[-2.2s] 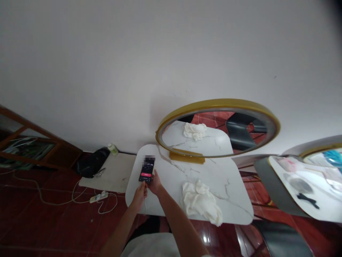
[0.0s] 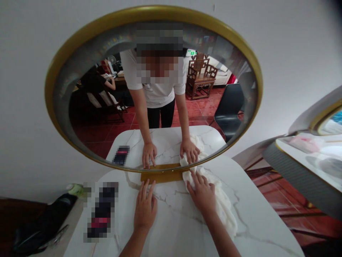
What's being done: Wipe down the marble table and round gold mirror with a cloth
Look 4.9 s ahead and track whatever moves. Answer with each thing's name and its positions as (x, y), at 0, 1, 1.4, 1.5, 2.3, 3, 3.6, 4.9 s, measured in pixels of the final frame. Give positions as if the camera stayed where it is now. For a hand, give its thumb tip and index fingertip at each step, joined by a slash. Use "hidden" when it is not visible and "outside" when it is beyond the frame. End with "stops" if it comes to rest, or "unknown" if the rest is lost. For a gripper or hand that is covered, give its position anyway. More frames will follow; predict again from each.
white cloth: (213, 198) (208, 202) (183, 200) (185, 200) (177, 201) (185, 201) (201, 199) (187, 199)
right hand: (190, 182)/(191, 171) (186, 187)/(189, 173) (160, 192)/(162, 177) (164, 192)/(165, 177) (155, 196)/(159, 181) (167, 193)/(168, 178) (184, 189)/(184, 175) (170, 191)/(170, 178)

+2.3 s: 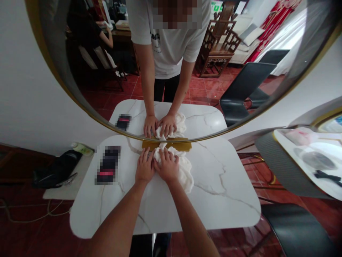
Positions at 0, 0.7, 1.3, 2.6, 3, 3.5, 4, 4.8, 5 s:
white cloth: (176, 166) (182, 167) (196, 168) (184, 167) (181, 166) (191, 167) (178, 168) stops
right hand: (156, 161)/(160, 149) (166, 160)/(169, 148) (181, 158)/(184, 148) (169, 159)/(170, 148) (167, 159)/(168, 148) (176, 158)/(178, 148) (162, 159)/(163, 148) stops

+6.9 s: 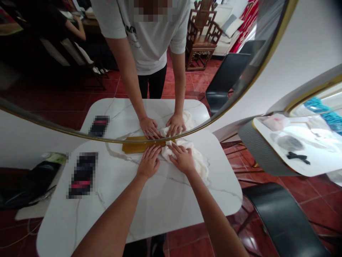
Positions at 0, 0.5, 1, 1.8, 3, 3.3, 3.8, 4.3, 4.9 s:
right hand: (170, 155)/(169, 146) (170, 151)/(169, 142) (172, 147)/(172, 140) (168, 155)/(166, 145) (167, 153)/(168, 142) (167, 156)/(166, 145) (167, 157)/(167, 147) (170, 152)/(170, 142) (170, 151)/(170, 141)

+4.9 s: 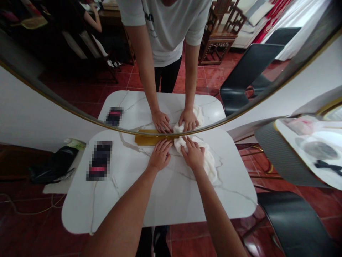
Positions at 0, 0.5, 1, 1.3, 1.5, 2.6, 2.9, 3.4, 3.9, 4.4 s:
white cloth: (198, 156) (197, 158) (197, 156) (196, 159) (197, 157) (199, 155) (198, 158) (189, 159) (196, 158) (198, 155)
left hand: (168, 153)/(174, 143) (169, 154)/(174, 143) (168, 154)/(173, 143) (169, 154)/(174, 144) (169, 154)/(174, 143) (168, 154)/(174, 143) (169, 154)/(172, 143) (165, 149)/(164, 139) stops
right hand: (183, 146)/(184, 136) (179, 155)/(179, 144) (182, 148)/(182, 138) (178, 156)/(178, 145) (181, 151)/(181, 140) (186, 144)/(187, 135) (178, 153)/(181, 142) (174, 150)/(175, 141) (182, 149)/(182, 140) (181, 150)/(179, 141)

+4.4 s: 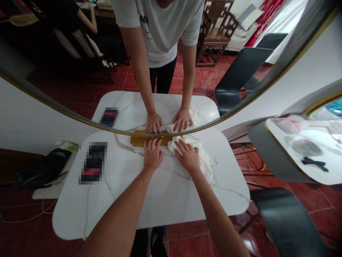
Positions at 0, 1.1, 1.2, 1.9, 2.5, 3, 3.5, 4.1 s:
white cloth: (193, 155) (196, 155) (195, 155) (189, 156) (194, 158) (187, 158) (194, 154) (194, 158)
right hand: (176, 150)/(175, 141) (179, 148)/(178, 140) (177, 152)/(176, 144) (173, 149)/(174, 141) (180, 149)/(181, 141) (171, 152)/(172, 143) (184, 141)/(187, 135) (183, 148)/(184, 141)

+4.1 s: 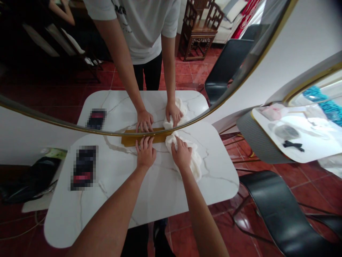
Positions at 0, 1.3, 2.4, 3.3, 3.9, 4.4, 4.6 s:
white cloth: (186, 153) (180, 158) (178, 153) (177, 152) (180, 151) (187, 151) (184, 150)
right hand: (174, 144)/(176, 137) (169, 146)/(172, 140) (163, 150)/(162, 140) (159, 148)/(158, 141) (165, 147)/(163, 140) (172, 145)/(170, 139) (167, 146)/(165, 140)

